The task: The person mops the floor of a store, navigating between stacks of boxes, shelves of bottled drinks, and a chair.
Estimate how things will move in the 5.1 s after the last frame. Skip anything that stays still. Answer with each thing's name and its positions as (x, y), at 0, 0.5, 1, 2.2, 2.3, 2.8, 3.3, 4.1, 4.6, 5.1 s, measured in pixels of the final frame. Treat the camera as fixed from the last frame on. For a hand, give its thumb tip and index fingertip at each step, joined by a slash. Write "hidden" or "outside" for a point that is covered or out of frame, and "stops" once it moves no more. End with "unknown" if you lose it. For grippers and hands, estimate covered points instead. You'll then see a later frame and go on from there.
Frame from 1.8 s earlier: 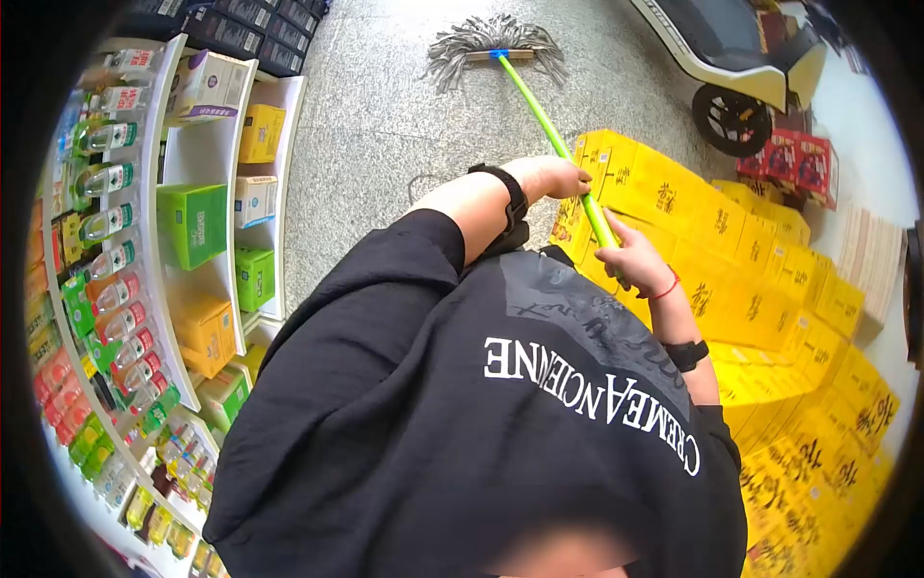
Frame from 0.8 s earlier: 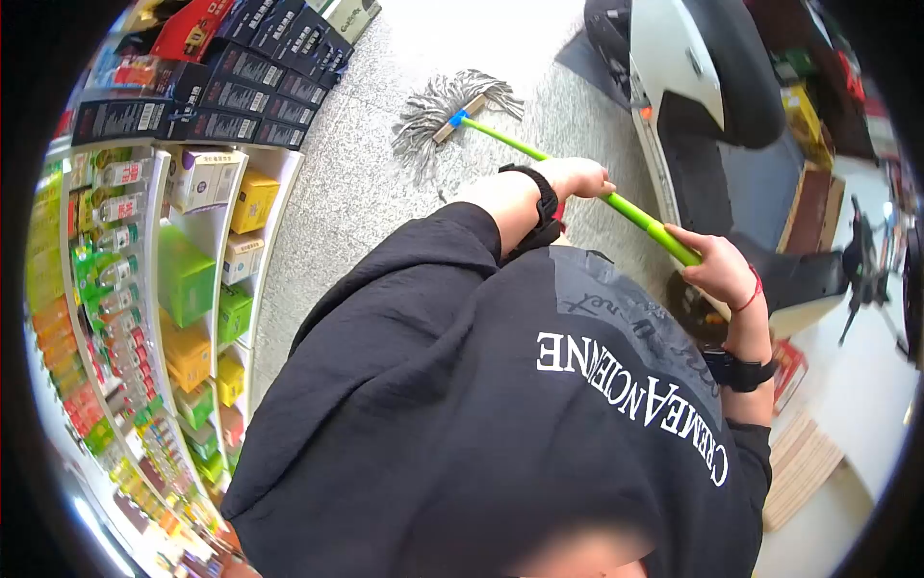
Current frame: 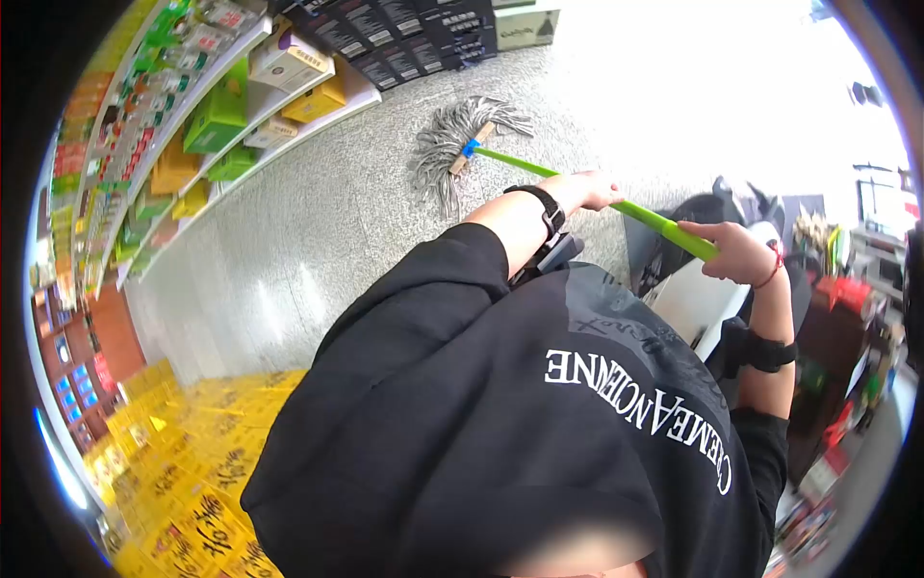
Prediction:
string mop with green handle: (543, 171) (541, 110) (518, 117) (261, 155) (242, 166) (185, 227) (157, 251) (128, 293) (117, 299) (110, 305)
left hand: (622, 201)/(614, 202) (617, 112)/(608, 118) (570, 111)/(545, 113) (289, 131)/(292, 135) (263, 147)/(270, 146) (204, 212)/(211, 211) (174, 238)/(180, 239) (141, 289)/(143, 288) (129, 295)/(132, 295) (122, 303)/(123, 302)
right hand: (714, 270)/(682, 232) (724, 117)/(685, 96) (623, 105)/(590, 99) (296, 135)/(298, 136) (274, 150)/(280, 147) (204, 215)/(207, 214) (165, 247)/(169, 245) (131, 299)/(134, 294) (119, 304)/(122, 300) (109, 311)/(110, 307)

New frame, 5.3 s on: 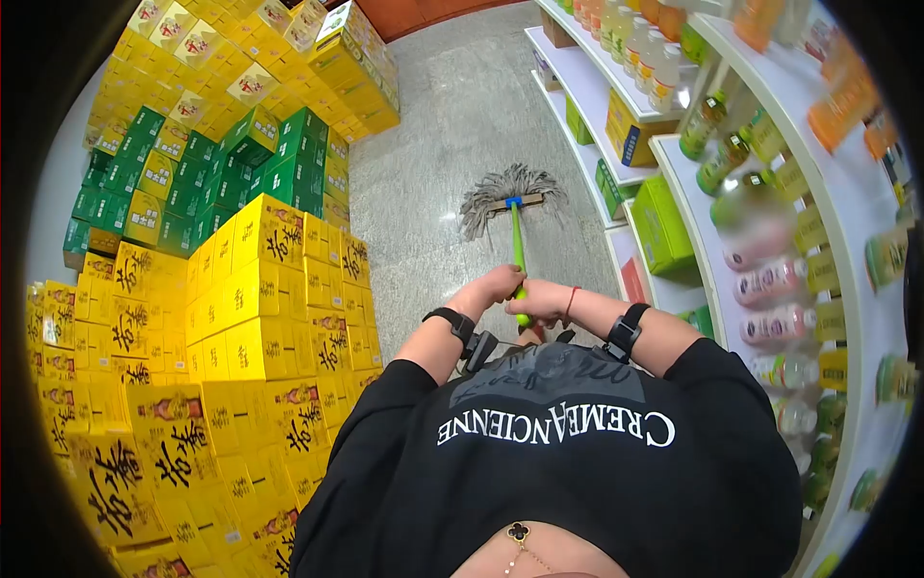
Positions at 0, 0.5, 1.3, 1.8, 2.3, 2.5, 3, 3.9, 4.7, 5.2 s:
string mop with green handle: (517, 236) (488, 114) (464, 25) (452, 1) outside outside outside outside outside outside
left hand: (516, 292)/(521, 285) (499, 160)/(500, 165) (469, 41)/(471, 49) (451, 15)/(451, 21) outside outside outside outside outside outside
right hand: (508, 308)/(524, 317) (485, 149)/(494, 155) (452, 39)/(462, 46) (431, 6)/(437, 13) outside outside outside outside outside outside

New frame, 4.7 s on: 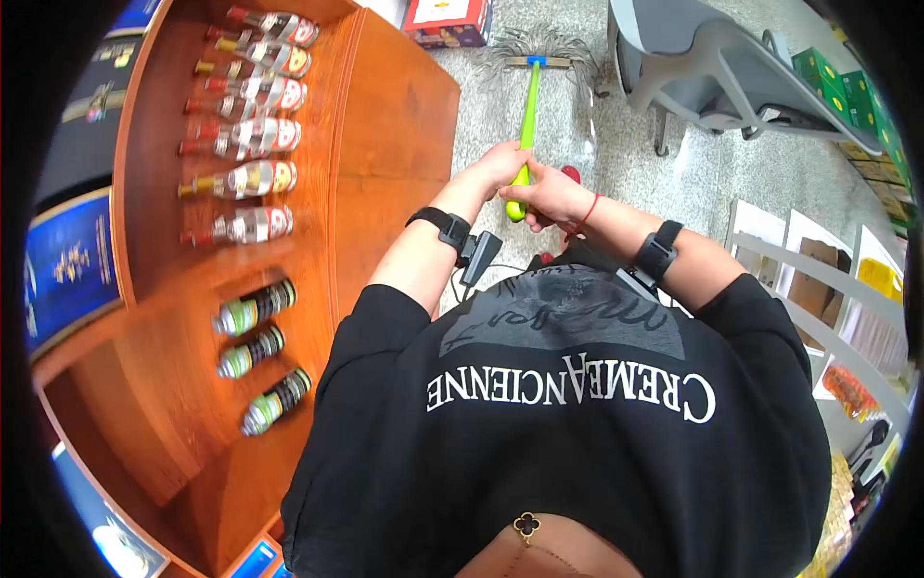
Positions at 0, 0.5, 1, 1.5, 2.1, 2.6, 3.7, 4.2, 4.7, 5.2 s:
string mop with green handle: (530, 110) outside outside outside hidden hidden hidden hidden hidden hidden
left hand: (528, 151)/(531, 158) (509, 5)/(513, 15) outside outside outside outside unknown
right hand: (503, 193)/(514, 184) outside/(490, 4) outside outside unknown

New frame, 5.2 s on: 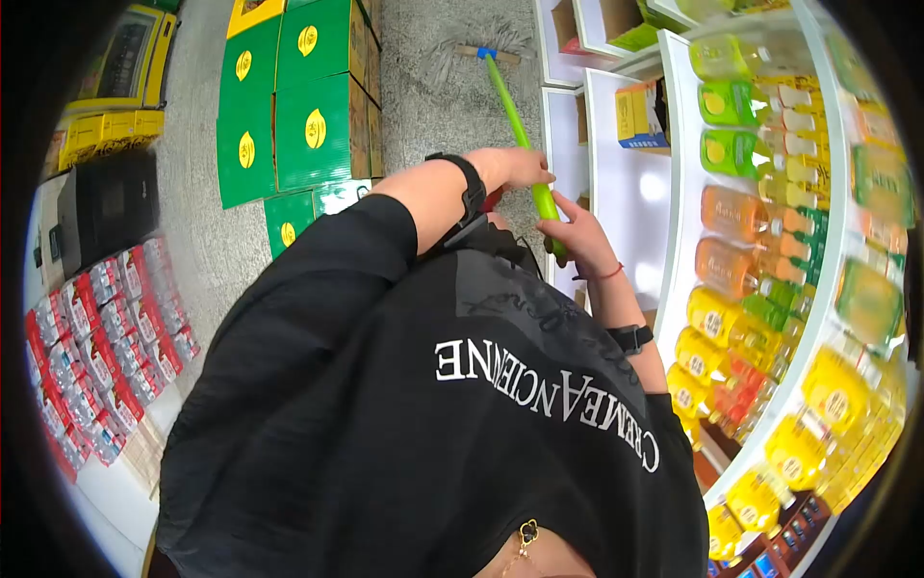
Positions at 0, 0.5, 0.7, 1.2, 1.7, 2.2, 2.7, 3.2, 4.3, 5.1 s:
string mop with green handle: (511, 111) outside outside outside hidden hidden hidden hidden hidden hidden
left hand: (556, 182)/(544, 169) (566, 2)/(558, 6) outside outside unknown
right hand: (544, 225)/(549, 197) (574, 0)/outside outside outside unknown

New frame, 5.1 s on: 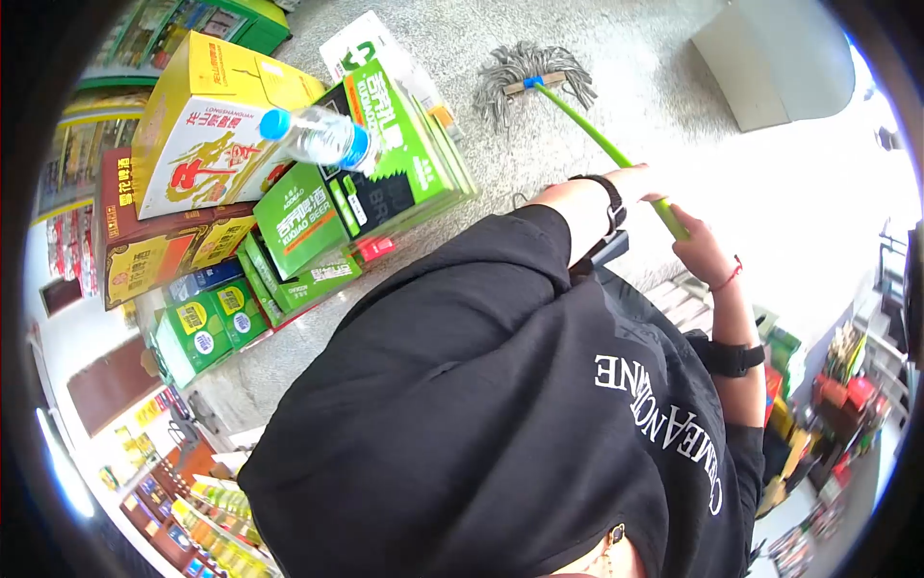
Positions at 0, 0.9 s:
string mop with green handle: (586, 126) outside
left hand: (668, 194)/(659, 199) outside/(633, 6)
right hand: (675, 235)/(672, 195) outside

